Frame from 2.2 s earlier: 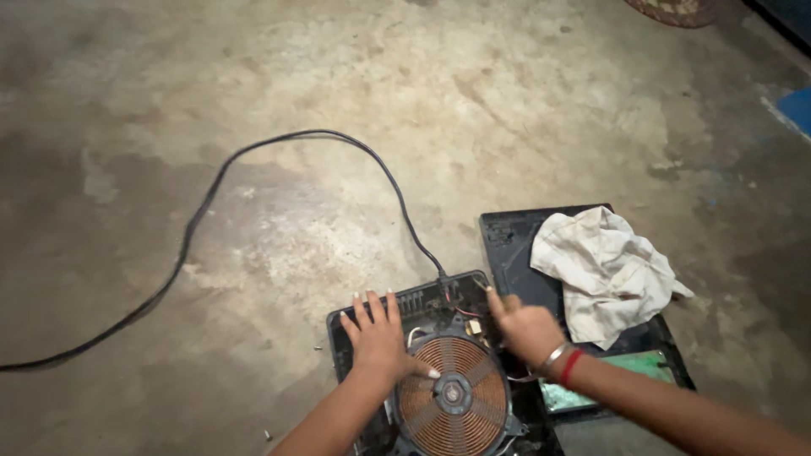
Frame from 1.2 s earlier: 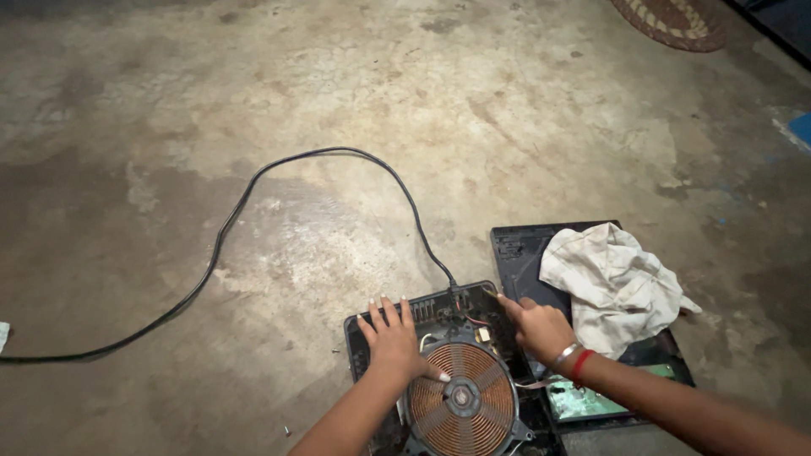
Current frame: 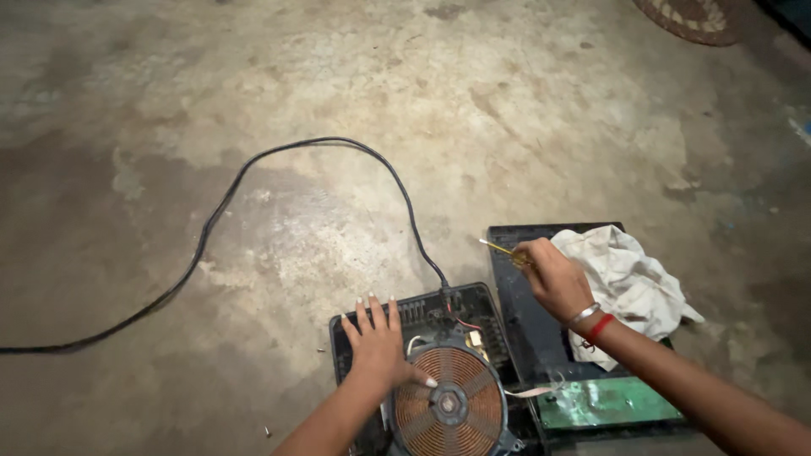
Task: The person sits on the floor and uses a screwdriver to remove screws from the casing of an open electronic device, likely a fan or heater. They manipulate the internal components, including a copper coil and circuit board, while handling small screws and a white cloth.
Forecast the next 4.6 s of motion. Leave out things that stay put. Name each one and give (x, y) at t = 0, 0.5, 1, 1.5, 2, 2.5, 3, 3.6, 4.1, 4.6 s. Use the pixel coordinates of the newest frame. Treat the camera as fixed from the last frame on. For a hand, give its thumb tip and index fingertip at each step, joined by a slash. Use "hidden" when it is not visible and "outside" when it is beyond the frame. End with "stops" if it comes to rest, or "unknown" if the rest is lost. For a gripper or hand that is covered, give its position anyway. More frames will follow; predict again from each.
yellow-handled screwdriver: (509, 253) (520, 299) (506, 305) (508, 293) (544, 316) (621, 336) (585, 339) (573, 403) (534, 334) (577, 324)
black induction cooktop base with copper coil: (444, 410) (453, 404) (448, 403) (443, 395) (445, 414) (445, 414) (445, 414) (445, 414) (467, 389) (464, 385)
left hand: (430, 389)/(386, 297) (365, 312)/(345, 303) (336, 355)/(336, 350) (324, 342)/(323, 336) (326, 296)/(306, 274) (305, 282)/(252, 199) (264, 335)/(105, 276) (354, 387)/(312, 363) (358, 372)/(339, 342) (373, 369)/(351, 337)
right hand: (524, 267)/(522, 250) (521, 308)/(523, 300) (501, 313)/(499, 313) (505, 302)/(505, 295) (548, 330)/(547, 309) (626, 366)/(628, 343) (592, 363)/(608, 344) (584, 421)/(593, 396) (525, 342)/(533, 330) (584, 335)/(587, 326)

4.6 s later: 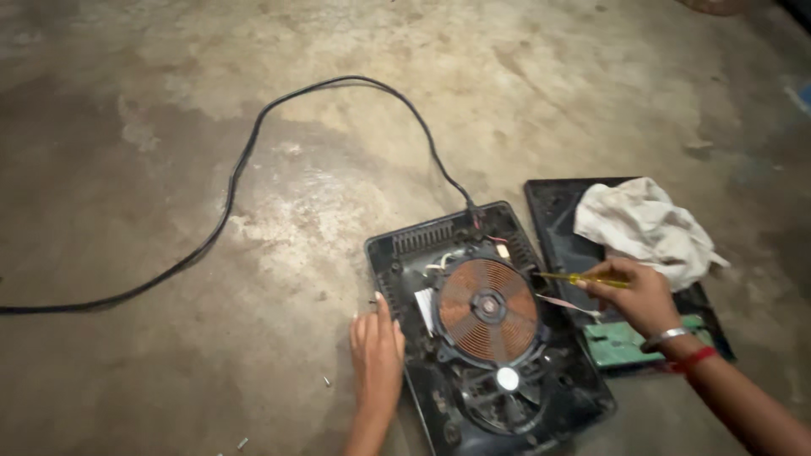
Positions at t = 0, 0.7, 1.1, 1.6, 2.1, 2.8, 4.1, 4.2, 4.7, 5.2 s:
yellow-handled screwdriver: (580, 279) (607, 343) (605, 374) (587, 377) (588, 385) (577, 389) (598, 388) (599, 380) hidden hidden
left hand: (398, 325)/(379, 295) (386, 327)/(374, 291) (455, 331)/(451, 295) (515, 385)/(498, 333) (510, 398)/(486, 341) (509, 399)/(488, 340) (510, 400)/(488, 342) (510, 399)/(487, 341) (509, 401)/(483, 342) (503, 408)/(482, 348)
right hand: (587, 286)/(589, 280) (617, 346)/(620, 347) (608, 383)/(605, 371) (600, 389)/(584, 382) (596, 389)/(593, 381) (588, 387)/(585, 386) (597, 398)/(598, 389) (598, 383)/(595, 374) (552, 343)/(554, 336) (567, 352)/(563, 347)

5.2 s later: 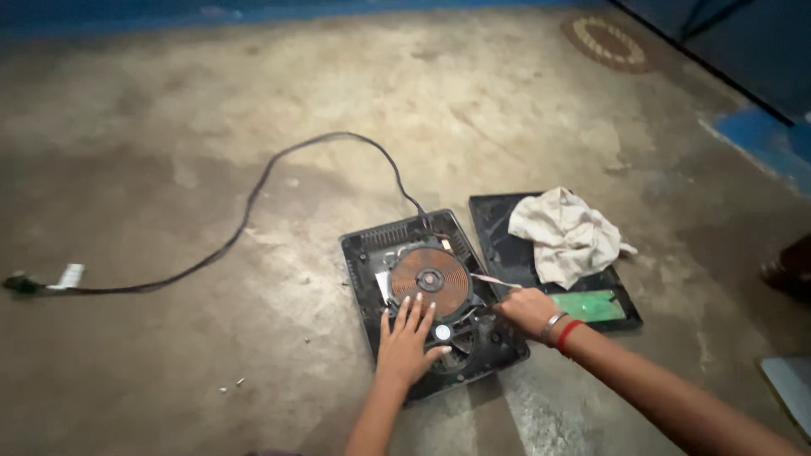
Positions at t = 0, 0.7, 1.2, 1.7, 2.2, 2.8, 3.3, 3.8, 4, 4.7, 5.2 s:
yellow-handled screwdriver: hidden (506, 283) (525, 313) (530, 328) (523, 302) (508, 305) (496, 291) hidden hidden hidden (507, 296)
black induction cooktop base with copper coil: (431, 303) (431, 303) (431, 303) (429, 296) (428, 284) (423, 272) stops
left hand: (447, 350)/(430, 304) (446, 308)/(402, 253) (420, 323)/(364, 293) (384, 311)/(363, 338) (341, 274)/(341, 277) (445, 300)/(420, 253) (445, 325)/(418, 263) stops
right hand: (505, 313)/(503, 310) (511, 293)/(509, 278) (520, 322)/(522, 323) (522, 327)/(515, 329) (524, 313)/(524, 312) (507, 304)/(514, 300) (502, 296)/(501, 292) (496, 302)/(497, 298) (495, 296)/(492, 292) (484, 319)/(485, 319) (507, 291)/(518, 288)

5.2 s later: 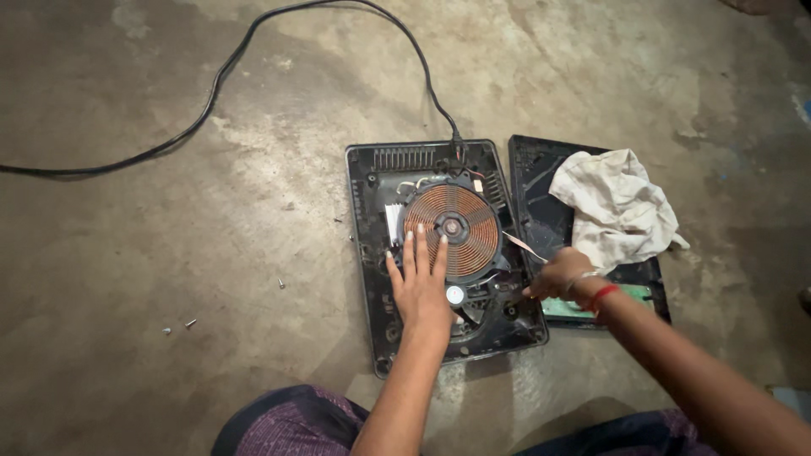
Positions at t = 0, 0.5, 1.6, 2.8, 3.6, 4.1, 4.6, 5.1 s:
yellow-handled screwdriver: (528, 294) hidden (518, 321) hidden hidden (661, 328) (660, 373) (610, 355)
left hand: (451, 314)/(442, 236) (446, 310)/(442, 234) (432, 283)/(441, 237) (447, 311)/(445, 239) (455, 326)/(446, 241) (467, 333)/(443, 246) (425, 301)/(385, 251) (437, 327)/(405, 269)
right hand: (530, 289)/(543, 287) (528, 329)/(530, 326) (525, 329)/(523, 320) (523, 324)/(518, 315) (518, 344)/(523, 333) (647, 336)/(666, 327) (632, 357)/(640, 359) (603, 346)/(590, 355)

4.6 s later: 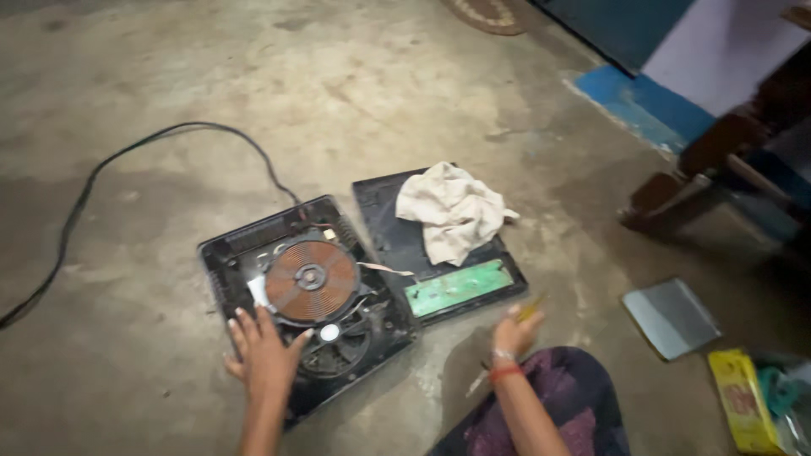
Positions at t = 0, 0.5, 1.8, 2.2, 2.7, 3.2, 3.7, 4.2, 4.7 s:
yellow-handled screwdriver: (528, 312) (495, 314) (424, 314) (401, 312) (398, 295) (398, 296) (397, 297) (396, 298) (387, 301)
left hand: (310, 334)/(256, 305) (321, 353)/(276, 314) (374, 333)/(354, 282) (380, 344)/(346, 284) (382, 347)/(346, 283) (385, 347)/(348, 282) (395, 361)/(346, 282) stops
right hand: (504, 308)/(512, 307) (487, 308)/(482, 320) (423, 317)/(426, 312) (407, 314)/(401, 308) (405, 294)/(397, 290) (395, 295)/(400, 292) (386, 293)/(386, 285) (398, 297)/(408, 290) (384, 307)/(388, 299)

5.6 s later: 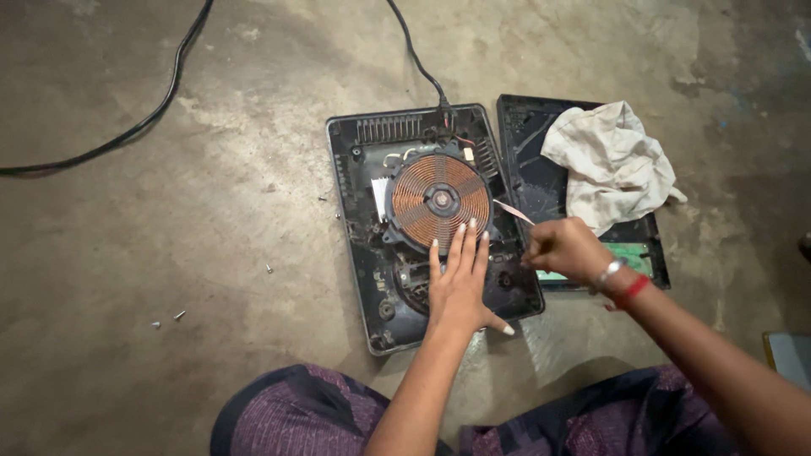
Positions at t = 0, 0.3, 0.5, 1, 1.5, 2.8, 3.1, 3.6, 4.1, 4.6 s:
yellow-handled screwdriver: (527, 260) (528, 271) (533, 266) (599, 331) (570, 313) (528, 307) (533, 302) (518, 295) (525, 311) (559, 315)
black induction cooktop base with copper coil: (433, 228) (433, 228) (433, 228) (433, 228) (433, 228) (415, 217) (413, 218) (415, 218) (420, 217) (464, 241)
left hand: (506, 336)/(481, 232) (505, 338)/(481, 233) (506, 339)/(482, 233) (502, 330)/(490, 235) (504, 311)/(495, 289) (527, 323)/(522, 320) (531, 322)/(532, 325) (513, 296)/(510, 289) (532, 335)/(527, 333) (565, 308)/(539, 311)
right hand: (530, 264)/(539, 260) (530, 278)/(537, 270) (532, 269)/(544, 267) (592, 332)/(598, 328) (577, 305)/(565, 294) (521, 282)/(513, 272) (518, 283)/(513, 274) (515, 278)/(510, 268) (518, 277)/(512, 269) (581, 340)/(573, 313)

